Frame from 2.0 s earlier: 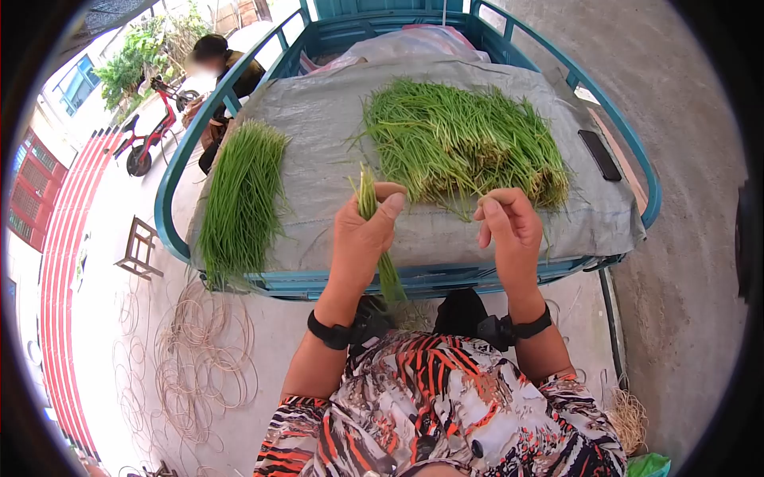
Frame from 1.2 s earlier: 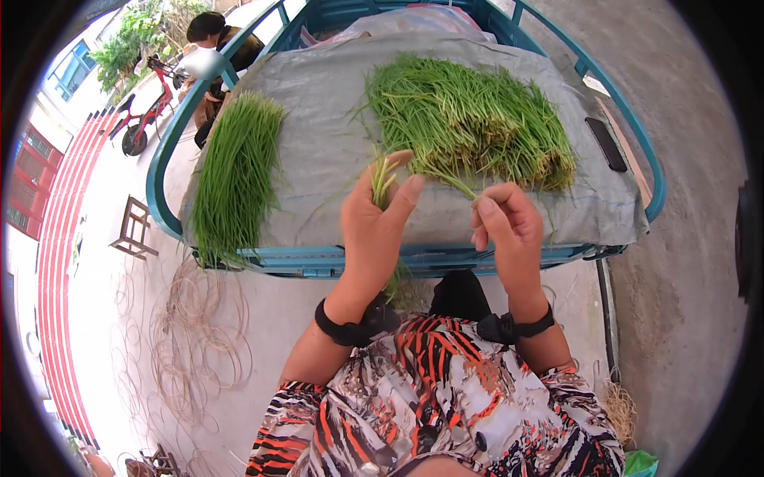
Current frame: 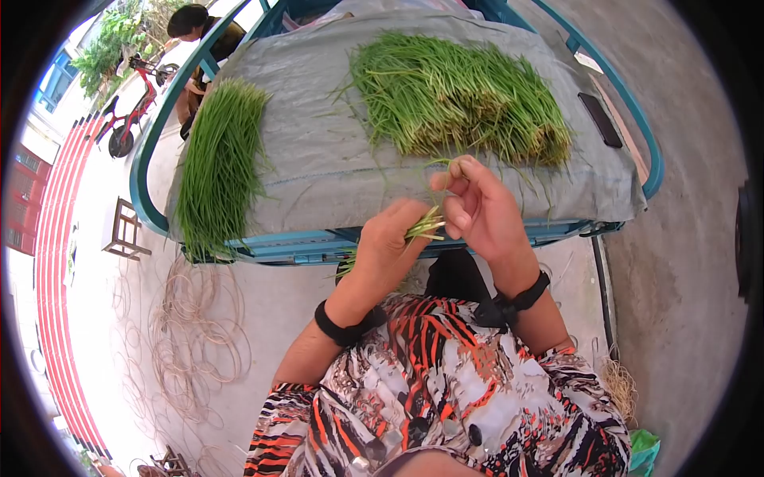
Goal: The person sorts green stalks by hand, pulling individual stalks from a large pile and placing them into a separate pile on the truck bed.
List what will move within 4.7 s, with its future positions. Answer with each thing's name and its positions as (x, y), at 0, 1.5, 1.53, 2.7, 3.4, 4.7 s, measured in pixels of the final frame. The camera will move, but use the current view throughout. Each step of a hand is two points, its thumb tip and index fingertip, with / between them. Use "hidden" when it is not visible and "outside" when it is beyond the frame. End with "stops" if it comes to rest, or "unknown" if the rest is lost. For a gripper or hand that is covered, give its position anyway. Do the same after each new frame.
bunch of green stalks: (394, 238) (383, 230) (384, 228) (353, 199) (356, 188) (401, 230)
single green stalk: (412, 229) (410, 210) (413, 210) hidden hidden hidden
single green stalk: hidden hidden hidden hidden (401, 120) (438, 219)
left hand: (428, 225)/(429, 216) (415, 210)/(413, 221) (417, 211)/(415, 222) (341, 147)/(357, 151) (350, 123)/(360, 131) (446, 198)/(447, 216)
right hand: (472, 163)/(462, 171) (439, 219)/(434, 205) (438, 215)/(433, 203) (476, 177)/(477, 177) (411, 135)/(423, 128) (469, 167)/(463, 170)

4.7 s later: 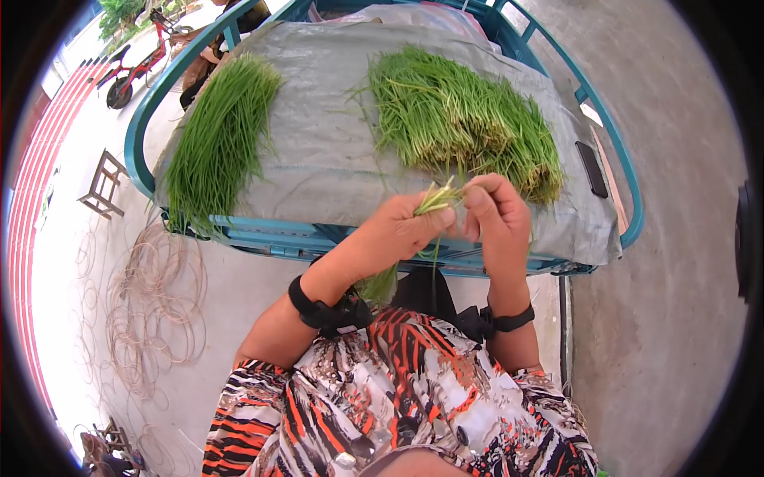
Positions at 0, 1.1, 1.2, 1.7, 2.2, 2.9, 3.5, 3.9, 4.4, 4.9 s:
bunch of green stalks: (403, 236) (326, 167) (328, 167) (337, 181) (340, 187) (386, 215) (390, 241) (380, 236) (350, 206) (335, 188)
single green stalk: (439, 233) (348, 153) (349, 161) hidden hidden hidden hidden hidden hidden hidden
single green stalk: hidden hidden hidden hidden (437, 133) (438, 200) (420, 227) (416, 231) (390, 192) (359, 170)
left hand: (452, 214)/(449, 231) (300, 111)/(312, 112) (303, 112)/(314, 113) (322, 117)/(332, 121) (327, 119)/(338, 125) (443, 207)/(450, 196) (425, 209)/(430, 222) (400, 181)/(414, 188) (334, 134)/(346, 136) (316, 121)/(326, 122)
right hand: (478, 190)/(470, 191) (443, 259)/(446, 278) (457, 266)/(459, 282) (430, 150)/(436, 146) (452, 153)/(452, 153) (480, 199)/(476, 202) (458, 188)/(452, 186) (440, 198)/(422, 220) (435, 235)/(432, 264) (445, 302)/(440, 300)

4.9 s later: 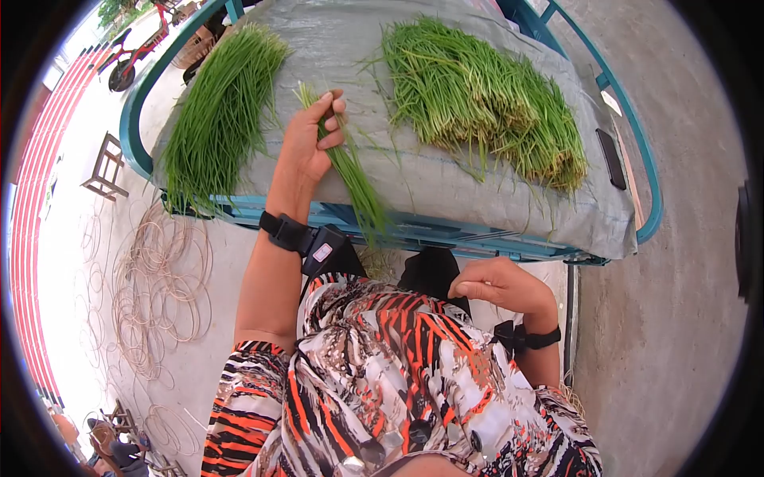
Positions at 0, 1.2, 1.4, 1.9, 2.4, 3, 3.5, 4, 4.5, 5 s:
bunch of green stalks: (345, 165) (345, 166) (346, 164) (428, 211) (419, 235) (391, 216) (362, 200) (335, 193) (308, 192) (315, 199)
single green stalk: hidden (453, 113) (480, 129) (488, 199) (457, 224) (438, 206) (412, 177) (394, 176) (357, 180) (349, 180)
left hand: (325, 93)/(337, 94) (331, 89)/(345, 94) (342, 91)/(354, 96) (488, 210)/(510, 188) (470, 203)/(471, 218) (409, 141)/(427, 151) (341, 118)/(357, 118) (288, 108)/(299, 106) (253, 103)/(251, 102) (255, 93)/(251, 95)
right hand: (461, 292)/(456, 290) (478, 134)/(476, 133) (529, 157)/(522, 155) (546, 195)/(536, 191) (506, 178)/(494, 180) (444, 212)/(430, 233) (462, 221)/(446, 247) (499, 248)/(485, 268) (528, 242)/(516, 248) (418, 267)/(411, 252)

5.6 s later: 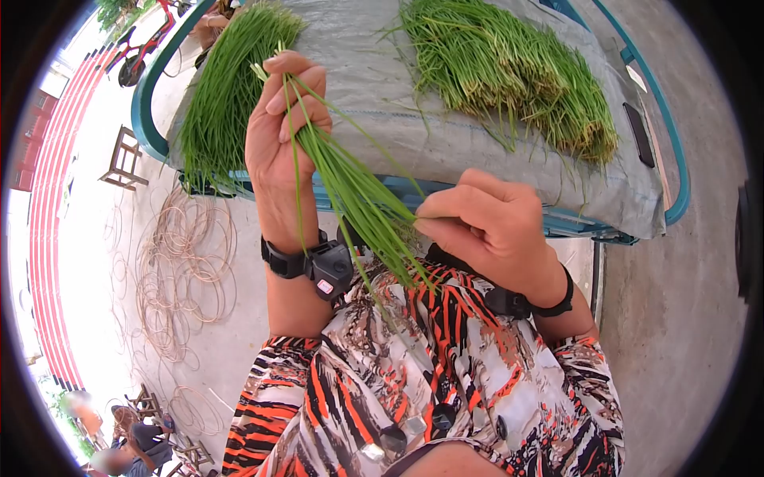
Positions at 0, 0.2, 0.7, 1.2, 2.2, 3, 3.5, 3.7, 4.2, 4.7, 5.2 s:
bunch of green stalks: (340, 173) (347, 173) (372, 152) (379, 138) (235, 71) (255, 74) hidden hidden hidden hidden hidden
left hand: (271, 62)/(266, 65) (279, 62)/(280, 64) (310, 62)/(315, 64) (347, 66)/(356, 72) (228, 6)/(233, 7) (287, 14)/outside (409, 72)/(389, 47) (443, 84)/(434, 61) (401, 99)/(383, 64) (405, 110)/(400, 80) (355, 80)/(357, 57)
right hand: (430, 224)/(432, 214) (435, 219)/(441, 207) (473, 284)/(479, 246) (383, 190)/(367, 184) (488, 221)/(481, 198) (470, 227)/(462, 217) (470, 233)/(461, 225) (465, 233)/(457, 225) (521, 136)/(499, 112) (310, 56)/(331, 40) (358, 51)/(369, 30)

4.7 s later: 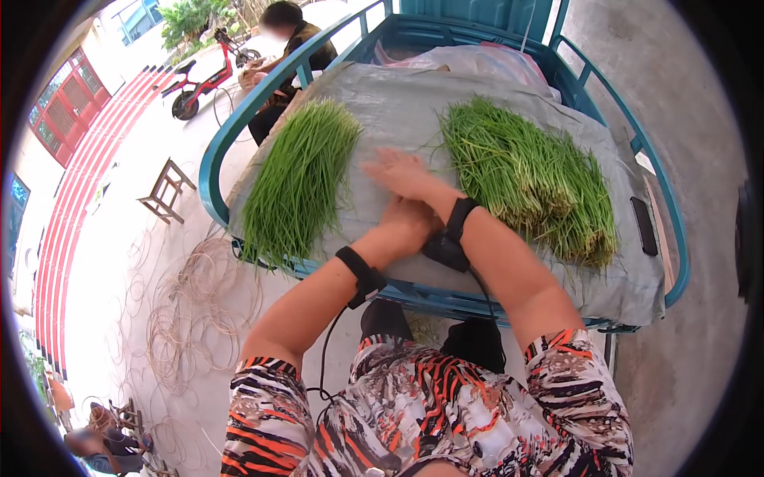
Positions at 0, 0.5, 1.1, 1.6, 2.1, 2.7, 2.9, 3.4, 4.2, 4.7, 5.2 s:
single green stalk: hidden hidden hidden hidden hidden (488, 189) (485, 191) (480, 209) (476, 270) (478, 274) (432, 244)
left hand: (439, 227)/(437, 199) (402, 198)/(405, 176) (407, 182)/(376, 160) (420, 189)/(403, 162) (382, 191)/(367, 179) (497, 207)/(482, 206) (498, 208)/(484, 216) (481, 206)/(478, 216) (458, 267)/(457, 277) (469, 239)/(482, 250) (432, 195)/(441, 200)
right hand: (366, 168)/(383, 150) (406, 173)/(416, 150) (430, 261)/(439, 215) (455, 252)/(468, 214) (455, 253)/(466, 216) (460, 254)/(467, 224) (479, 276)/(479, 264) (509, 264)/(509, 249) (497, 282)/(496, 274) (484, 290)/(477, 304) (499, 265)/(502, 252)

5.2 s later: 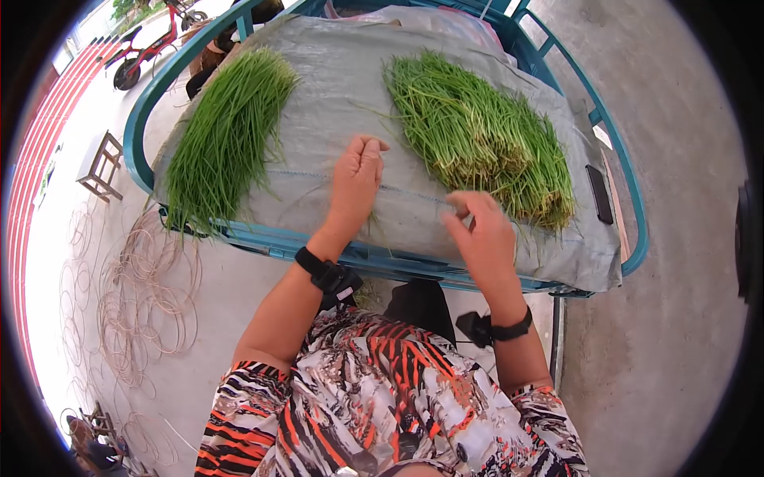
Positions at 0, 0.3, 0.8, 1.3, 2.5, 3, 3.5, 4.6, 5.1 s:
single green stalk: (371, 197) (371, 199) (372, 203) (372, 206) (401, 254) (399, 258) (368, 208) (372, 208) (379, 208)
single green stalk: hidden hidden (436, 145) (457, 170) (434, 228) (416, 247) (370, 202) (373, 204) (380, 202)
single green stalk: hidden hidden hidden hidden hidden hidden hidden (448, 158) (485, 194)
left hand: (372, 142)/(382, 148) (375, 143)/(385, 151) (375, 142)/(386, 149) (378, 145)/(387, 151) (429, 225)/(426, 242) (425, 235)/(421, 246) (394, 145)/(403, 157) (388, 145)/(398, 156) (386, 147)/(399, 155)
right hand: (448, 220)/(452, 207) (440, 170)/(447, 161) (441, 169)/(449, 163) (488, 186)/(484, 190) (465, 258)/(461, 248) (453, 235)/(455, 235) (449, 199)/(458, 195) (467, 177)/(467, 178) (530, 212)/(519, 218)

